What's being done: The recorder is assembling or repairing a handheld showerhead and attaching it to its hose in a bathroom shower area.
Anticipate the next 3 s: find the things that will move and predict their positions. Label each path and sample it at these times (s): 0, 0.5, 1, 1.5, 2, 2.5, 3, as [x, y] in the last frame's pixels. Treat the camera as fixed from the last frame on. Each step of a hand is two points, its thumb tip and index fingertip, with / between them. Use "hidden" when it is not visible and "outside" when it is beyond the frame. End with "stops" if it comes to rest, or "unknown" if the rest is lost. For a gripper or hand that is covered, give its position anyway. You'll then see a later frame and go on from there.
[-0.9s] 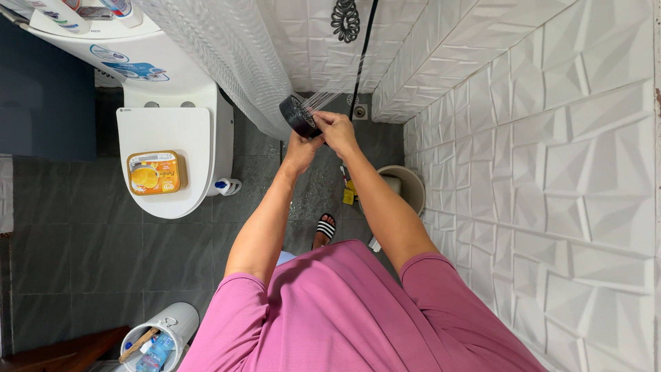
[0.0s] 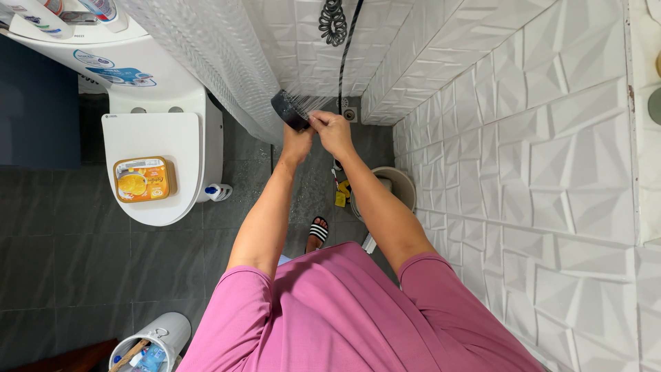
black handheld showerhead: [290, 111] [289, 110] [293, 112] [292, 112] [292, 110] [295, 106] [311, 90]
left hand: [317, 122]/[310, 111] [316, 123]/[311, 114] [319, 124]/[310, 114] [318, 124]/[312, 113] [318, 123]/[313, 114] [321, 117]/[309, 105] [335, 105]/[326, 94]
right hand: [311, 118]/[311, 113] [310, 120]/[308, 114] [312, 120]/[312, 115] [312, 119]/[312, 115] [311, 119]/[311, 114] [315, 113]/[314, 108] [413, 17]/[409, 12]

